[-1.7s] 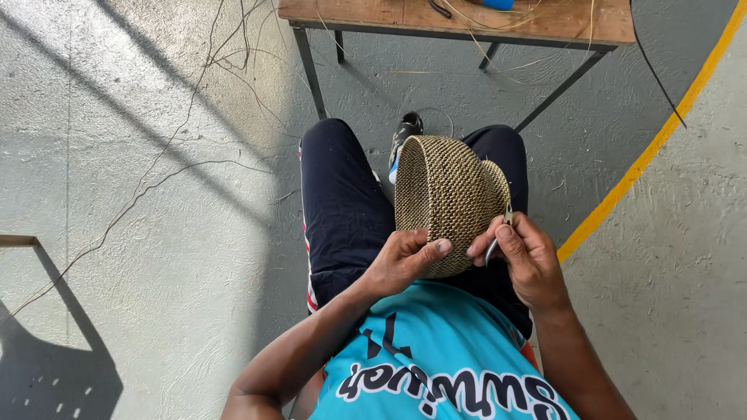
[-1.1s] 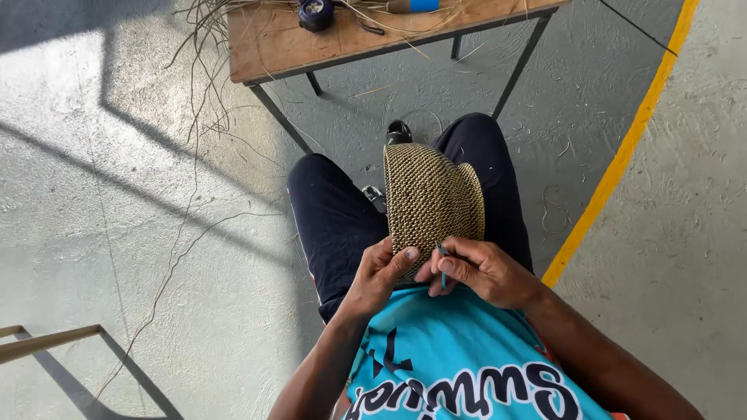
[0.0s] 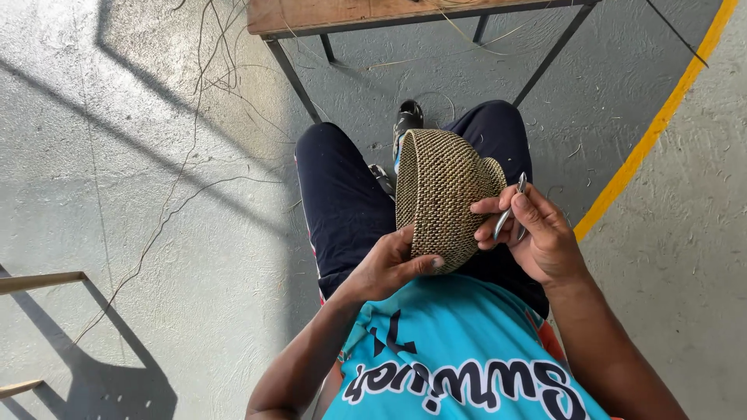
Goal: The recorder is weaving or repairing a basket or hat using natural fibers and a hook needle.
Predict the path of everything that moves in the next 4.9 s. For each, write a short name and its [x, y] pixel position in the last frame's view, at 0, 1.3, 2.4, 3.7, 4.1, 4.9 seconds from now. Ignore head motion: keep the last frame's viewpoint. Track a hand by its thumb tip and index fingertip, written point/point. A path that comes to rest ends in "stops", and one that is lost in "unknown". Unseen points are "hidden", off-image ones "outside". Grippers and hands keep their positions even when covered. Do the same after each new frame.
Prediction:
woven fiber basket bowl: [447, 201] [466, 193] [445, 186] stops
small metal nippers: [512, 208] [547, 182] [535, 208] [486, 237] [484, 228] [469, 243]
left hand: [438, 262]/[441, 249] [424, 254]/[431, 239] [433, 235]/[441, 231] [425, 245]/[430, 252] [427, 242]/[428, 250] [429, 242]/[437, 244]
right hand: [521, 198]/[505, 205] [519, 199]/[528, 191] [510, 210]/[522, 196] [489, 224]/[476, 247] [487, 220]/[479, 247] [472, 235]/[463, 254]

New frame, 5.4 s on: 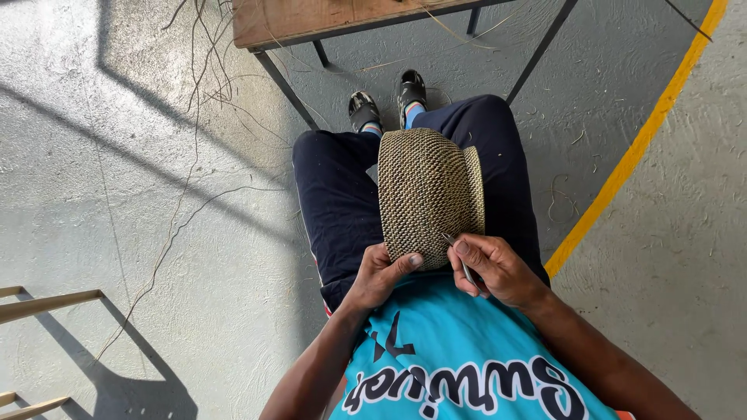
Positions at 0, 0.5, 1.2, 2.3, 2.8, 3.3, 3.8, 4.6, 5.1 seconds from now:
woven fiber basket bowl: [430, 198] [440, 203] [439, 203] [400, 170] [414, 194] [419, 190] [424, 170] [423, 166] [426, 158]
small metal nippers: [460, 254] [474, 222] [481, 242] [513, 197] [509, 164] [516, 179] [517, 185] [443, 255] [464, 251]
left hand: [416, 259]/[422, 261] [429, 272]/[433, 273] [418, 266]/[422, 272] [439, 259]/[452, 227] [437, 266]/[442, 251] [348, 207]/[333, 174] [357, 175]/[352, 142] [366, 167]/[354, 135] [389, 183]/[367, 136]
right hand: [463, 244]/[459, 272] [480, 207]/[471, 230] [486, 232]/[475, 251] [523, 187]/[504, 194] [479, 181]/[492, 167] [486, 190]/[500, 185] [488, 196]/[502, 190] [439, 261]/[424, 240] [461, 248]/[457, 254]

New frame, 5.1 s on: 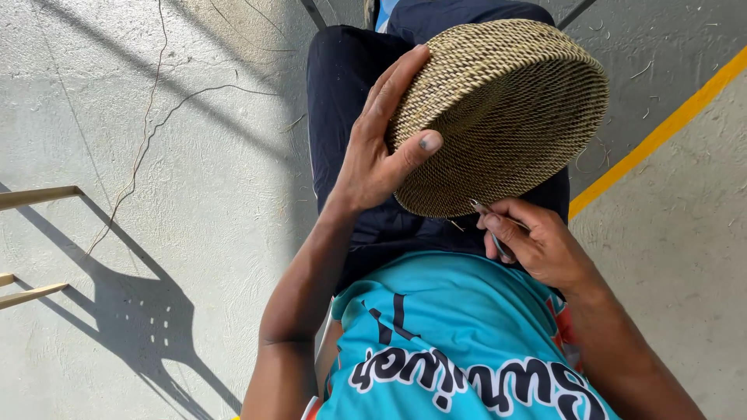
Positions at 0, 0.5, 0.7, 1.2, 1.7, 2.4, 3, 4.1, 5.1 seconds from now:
woven fiber basket bowl: [495, 117] [524, 119] [525, 117] [520, 121] [505, 122] [499, 101] [500, 111] [469, 101] [454, 111]
small metal nippers: [490, 224] [472, 241] [474, 242] [477, 238] [529, 207] [469, 219] [483, 229] [508, 220] [497, 215]
left hand: [437, 143]/[415, 63] [482, 187]/[472, 93] [479, 182]/[466, 92] [465, 174]/[447, 88] [439, 147]/[424, 71] [406, 102]/[385, 46] [433, 107]/[420, 46] [389, 111]/[381, 58] [409, 174]/[368, 119]
right hand: [489, 221]/[480, 225] [473, 230]/[464, 240] [473, 227]/[466, 240] [474, 223]/[473, 244] [533, 204]/[520, 213] [456, 213]/[473, 206] [475, 220]/[486, 214] [486, 208]/[499, 207] [476, 200]/[491, 202]

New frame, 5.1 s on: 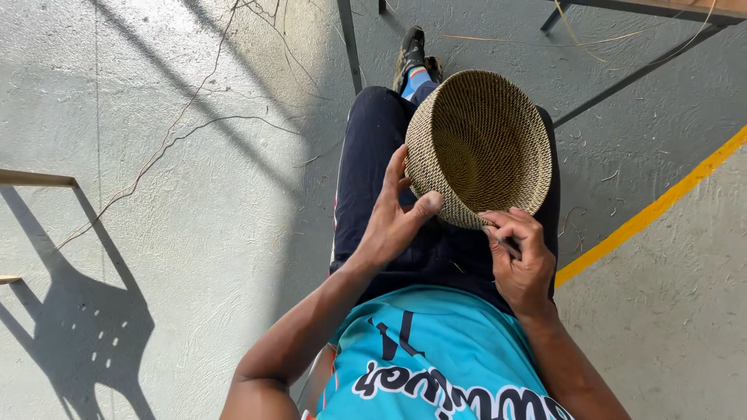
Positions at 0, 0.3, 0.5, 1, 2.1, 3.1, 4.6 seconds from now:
woven fiber basket bowl: [479, 148] [494, 159] [491, 174] [492, 169] [485, 181] [505, 178] [499, 185]
small metal nippers: [504, 241] [463, 263] [454, 264] [490, 261] [509, 236] [437, 258] [436, 257]
left hand: [434, 193]/[400, 146] [441, 190]/[405, 140] [425, 178]/[411, 134] [434, 171]/[420, 129] [425, 175]/[427, 137] [435, 198]/[443, 156] [429, 203]/[438, 162]
right hand: [487, 227]/[501, 229] [453, 253]/[463, 247] [453, 266]/[459, 252] [485, 263]/[495, 252] [507, 234]/[500, 232] [428, 236]/[428, 254] [424, 234]/[424, 255]

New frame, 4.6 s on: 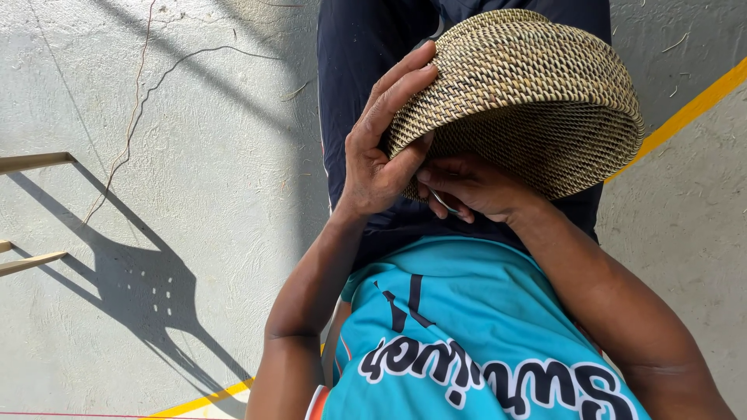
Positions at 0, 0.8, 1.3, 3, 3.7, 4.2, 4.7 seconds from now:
woven fiber basket bowl: [515, 105] [516, 110] [490, 86] [502, 71] stops
small metal nippers: [439, 197] [434, 202] [567, 143] [459, 109] [453, 114] [458, 117] [450, 106]
left hand: [422, 138]/[426, 84] [424, 135]/[427, 83] [403, 66]/[398, 9] outside outside outside outside
right hand: [422, 172]/[426, 195] [424, 170]/[426, 202] [578, 131]/[547, 156] [437, 120]/[445, 119] [434, 127]/[440, 128] [436, 124]/[453, 136] [430, 115]/[435, 122]

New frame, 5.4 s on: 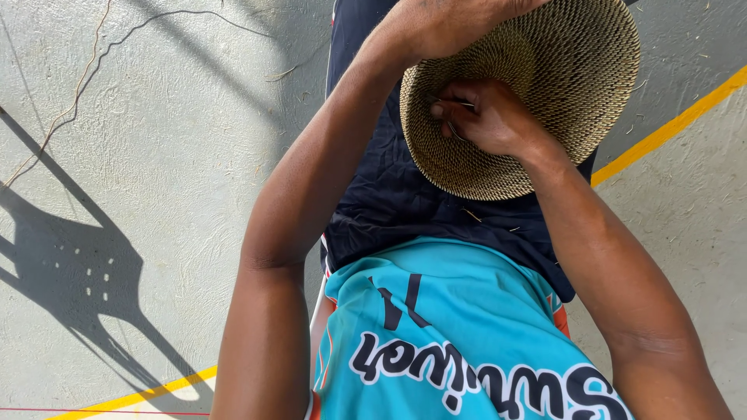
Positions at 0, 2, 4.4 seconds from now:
small metal nippers: [458, 104] [480, 120] [471, 127]
left hand: [510, 8]/outside [478, 18]/[499, 6] [518, 31]/[519, 17]
right hand: [432, 109]/[438, 121] [468, 126]/[470, 126] [451, 137]/[456, 145]

